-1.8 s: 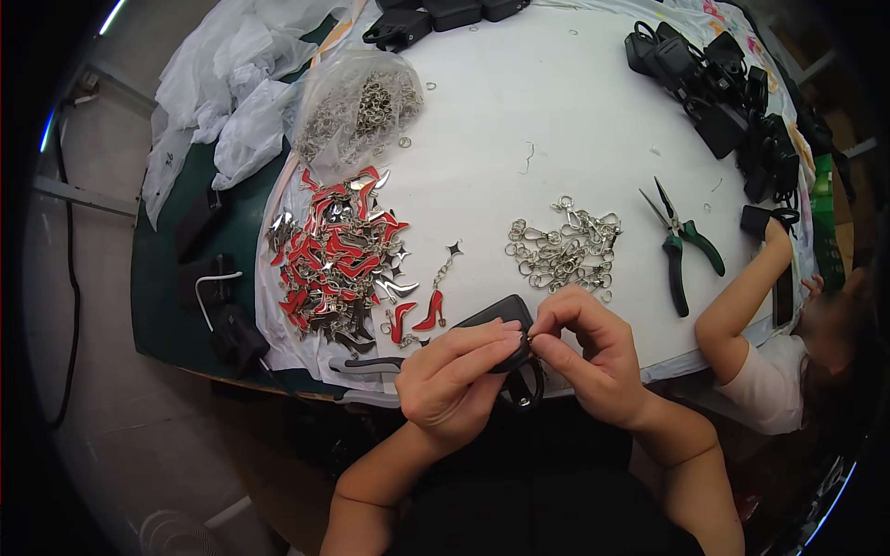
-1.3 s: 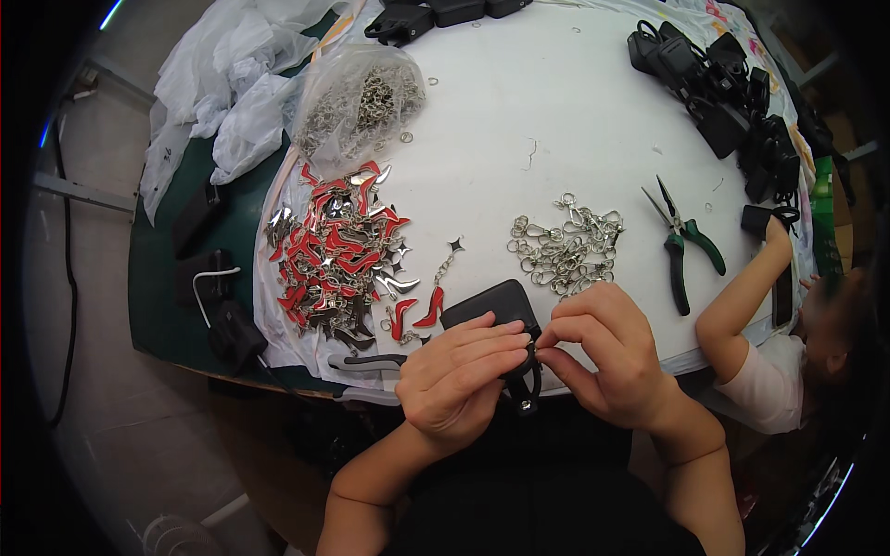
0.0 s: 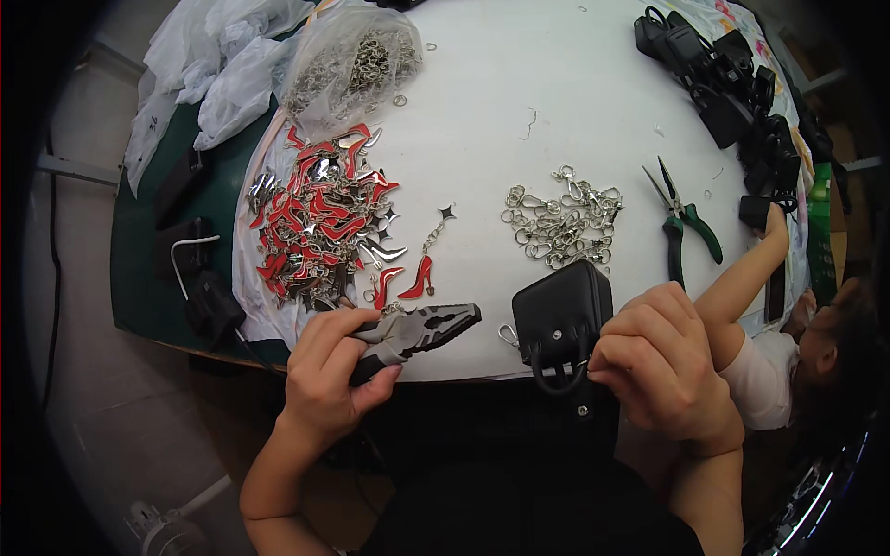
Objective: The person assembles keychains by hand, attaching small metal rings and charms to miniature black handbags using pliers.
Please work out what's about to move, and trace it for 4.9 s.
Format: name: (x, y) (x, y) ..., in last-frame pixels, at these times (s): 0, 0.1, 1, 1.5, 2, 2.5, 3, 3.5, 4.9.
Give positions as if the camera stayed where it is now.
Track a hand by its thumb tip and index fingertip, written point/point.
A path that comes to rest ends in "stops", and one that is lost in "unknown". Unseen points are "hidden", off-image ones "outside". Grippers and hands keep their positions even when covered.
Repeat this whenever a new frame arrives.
miniature black handbag with clasp: (562, 320) (544, 326) (525, 330) (495, 304) (479, 311) (475, 304) (510, 318) (519, 333) (423, 434)
grey-handled combination pliers: (406, 335) (427, 353) (443, 372) (399, 354) (387, 359) (392, 361) (397, 349) (422, 343) (422, 343)
green-handled needle-nose pliers: (681, 220) (681, 220) (681, 220) (685, 232) (614, 365) (609, 374) (650, 355) (654, 368) (666, 214)
left hand: (401, 374)/(370, 356) (406, 388)/(377, 363) (383, 393)/(371, 361) (377, 369)/(351, 321) (362, 377)/(347, 326) (371, 361)/(348, 312) (401, 375)/(363, 325) (501, 427)/(484, 298) (435, 501)/(458, 366)
right hand: (587, 369)/(602, 353) (573, 373)/(589, 356) (615, 291)/(650, 235) (672, 266)/(683, 224) (610, 410)/(634, 316) (601, 427)/(618, 345) (631, 404)/(661, 316) (644, 414)/(650, 330) (532, 389)/(507, 353)

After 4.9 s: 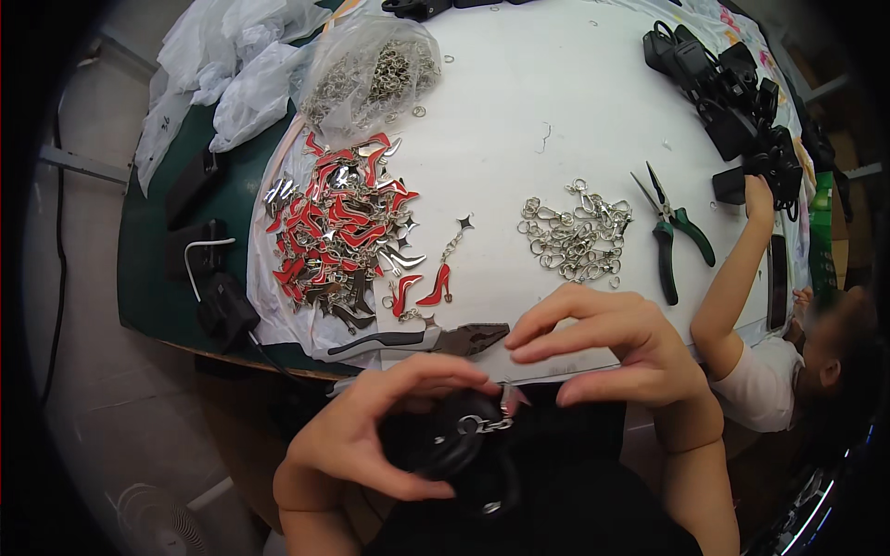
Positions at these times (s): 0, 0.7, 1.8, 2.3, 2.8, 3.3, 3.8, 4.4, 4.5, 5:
miniature black handbag with clasp: (442, 436) (331, 440) hidden hidden hidden hidden hidden hidden hidden hidden
miniature black handbag: hidden hidden outside (527, 58) (581, 77) stops
miniature black handbag: hidden hidden outside (670, 95) stops
miniature black handbag: hidden hidden (442, 7) (442, 7) (536, 68) (495, 79) stops
miniature black handbag: hidden hidden outside outside outside outside outside (530, 33) stops
miniature black handbag: hidden hidden outside outside outside outside outside (615, 47) stops
miniature black handbag: hidden hidden outside outside outside outside outside outside outside (447, 119)
left hand: (453, 501)/(477, 371) (351, 466)/(376, 396) outside (529, 12)/(527, 6) (557, 81)/(545, 39) (497, 13)/(484, 0) outside (515, 35)/(541, 16) (502, 2)/(502, 2) outside/(524, 2)
right hand: (549, 393)/(526, 358) (538, 270)/(532, 260) (508, 264)/(517, 254) (493, 255)/(499, 249) (537, 186)/(544, 185) outside (655, 1)/outside outside outside outside

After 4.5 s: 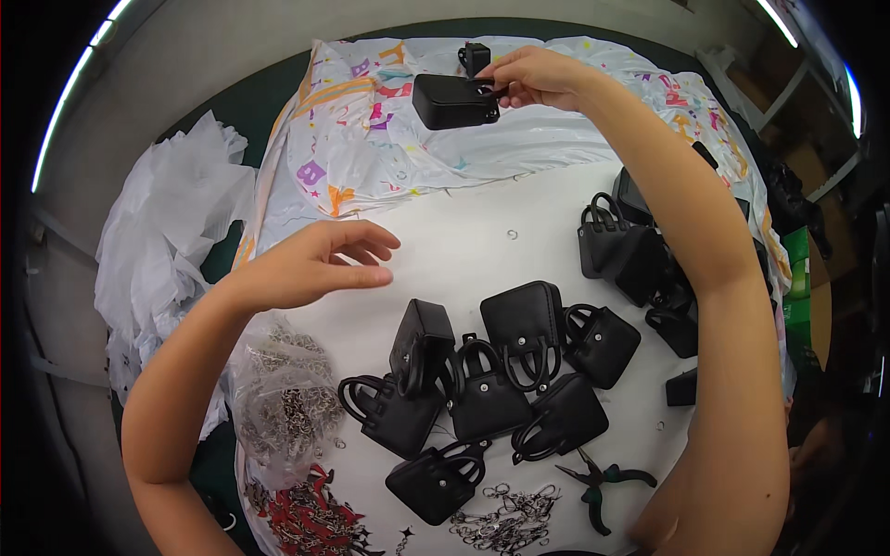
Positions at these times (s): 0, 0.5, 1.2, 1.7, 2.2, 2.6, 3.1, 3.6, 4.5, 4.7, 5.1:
miniature black handbag: (434, 482) (434, 482) (434, 482) (434, 482) (434, 482) (434, 482) (454, 428) (470, 414) stops
miniature black handbag: (421, 341) (421, 341) (439, 325) (461, 245) stops
miniature black handbag: (452, 101) (375, 371) stops
miniature black handbag: (474, 58) (486, 59) (540, 395) (584, 371) stops
left hand: (387, 282)/(394, 250) (426, 217)/(425, 221) (430, 372)/(429, 310) outside (317, 419)/(309, 399) (306, 405)/(301, 386) (281, 379)/(278, 359) (349, 436)/(356, 430) (333, 386)/(317, 364) (311, 384)/(305, 356) (329, 391)/(320, 372)
right hand: (485, 83)/(476, 86) (466, 62)/(476, 58) (555, 426)/(511, 381) (559, 522)/(556, 499) (438, 488)/(437, 474) (430, 531)/(426, 522) (382, 461)/(365, 439) (418, 501)/(410, 488) (430, 517)/(430, 510) (435, 509)/(435, 501) (435, 504)/(435, 497)

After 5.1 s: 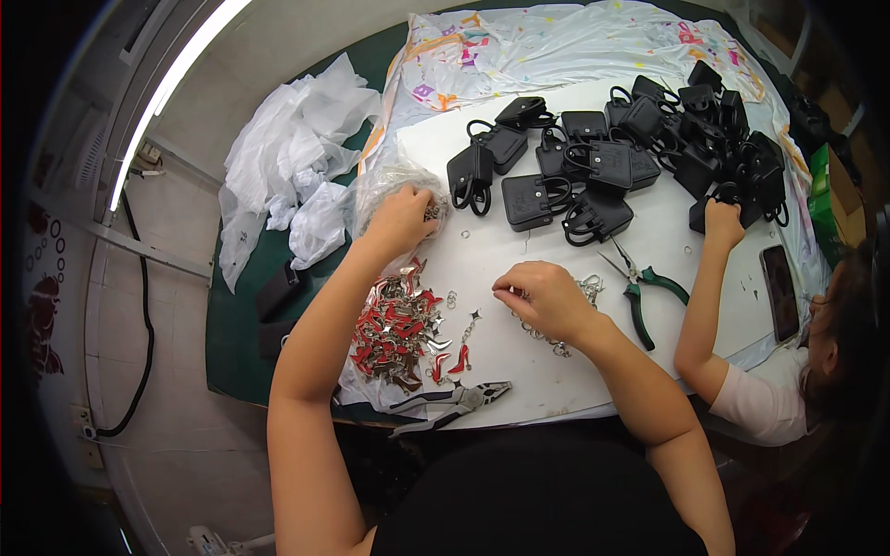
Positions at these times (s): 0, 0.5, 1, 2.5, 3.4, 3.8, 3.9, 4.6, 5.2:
bunch of small metal rings: hidden (428, 212) (401, 219) (469, 291) (492, 324) stops
left hand: (428, 224)/(424, 210) (429, 226)/(421, 208) (401, 215)/(390, 212) (455, 288)/(458, 269) (324, 280)/(314, 265) (318, 276)/(317, 273) (323, 276)/(322, 273) (477, 293)/(478, 279) (501, 263)/(503, 251)
right hand: (500, 294)/(501, 289) (501, 289)/(502, 284) (501, 287)/(502, 283) (513, 278)/(514, 276) (574, 225)/(566, 217) (549, 246)/(543, 241) (521, 268)/(514, 262) (497, 299)/(500, 295) (515, 297)/(513, 286)

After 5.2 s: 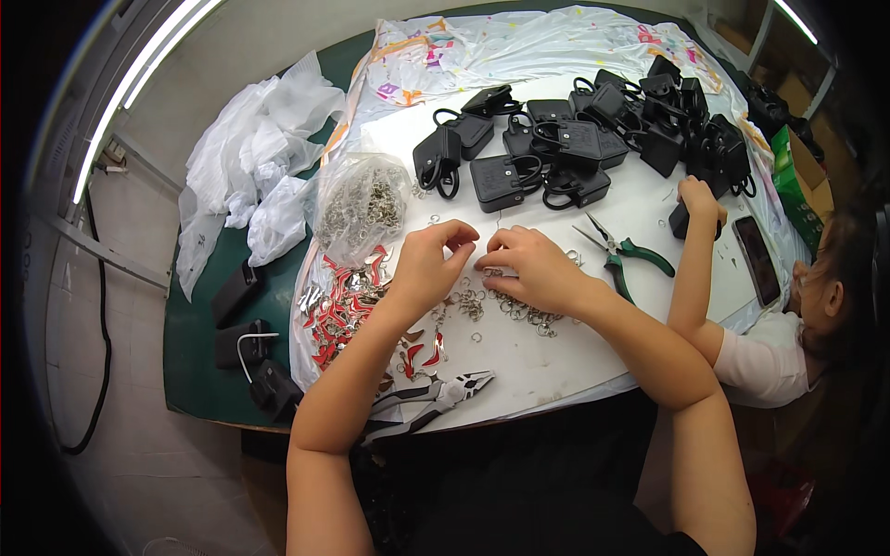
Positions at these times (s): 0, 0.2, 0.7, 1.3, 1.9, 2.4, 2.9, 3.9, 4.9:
small metal jump ring: hidden hidden hidden (510, 273) (519, 249) (514, 251) (513, 253) (512, 255) (480, 274)
silver keychain clasp: hidden hidden hidden hidden hidden hidden hidden (516, 309) (474, 238)
left hand: (472, 247)/(474, 236) (474, 248)/(475, 235) (491, 271)/(490, 262) (491, 272)/(489, 262) (503, 292)/(501, 282) (488, 266)/(489, 256) (490, 275)/(490, 266) (507, 313)/(508, 301) (470, 236)/(478, 236)
right hand: (490, 282)/(487, 272) (492, 285)/(489, 274) (519, 272)/(521, 266) (519, 277)/(525, 271) (524, 252)/(523, 247) (521, 248)/(517, 244) (519, 252)/(516, 249) (517, 253)/(514, 248) (486, 273)/(485, 271)

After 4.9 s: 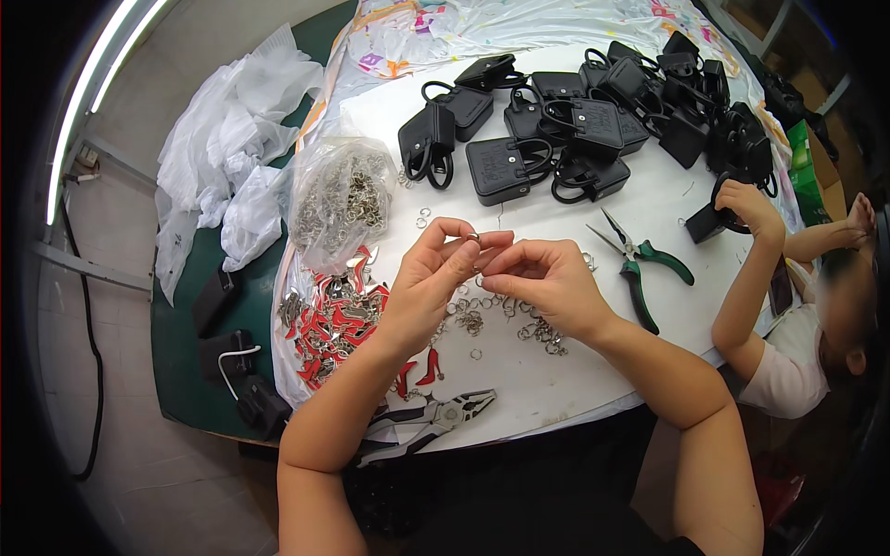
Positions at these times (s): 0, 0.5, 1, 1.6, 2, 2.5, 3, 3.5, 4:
grey-handled combination pliers: (437, 416) (437, 416) (437, 416) (437, 416) (437, 416) (437, 416) (436, 418) (410, 425) (435, 425)
miniature black handbag: (499, 170) (499, 170) (512, 165) (469, 249) (474, 252) (488, 271) (478, 345) (488, 386) (479, 386)
small metal jump ring: (480, 281) (499, 251) (572, 192) (511, 274) (512, 283) hidden hidden hidden (509, 407)
silver keychain clasp: (473, 240) (468, 242) (574, 211) (540, 263) (514, 300) hidden hidden hidden hidden
left hand: (468, 240)/(477, 237) (449, 230)/(457, 224) (502, 201)/(506, 135) (501, 294)/(450, 201) (496, 294)/(457, 202) (520, 310)/(457, 237) (433, 447)/(404, 424) (401, 461)/(382, 443) (407, 463)/(372, 441)
right hand: (486, 281)/(484, 276) (507, 250)/(507, 248) (577, 182)/(577, 180) (517, 278)/(522, 270) (517, 285)/(524, 277) (536, 275)/(541, 267) (512, 341)/(509, 333) (524, 385)/(526, 374) (512, 406)/(517, 396)

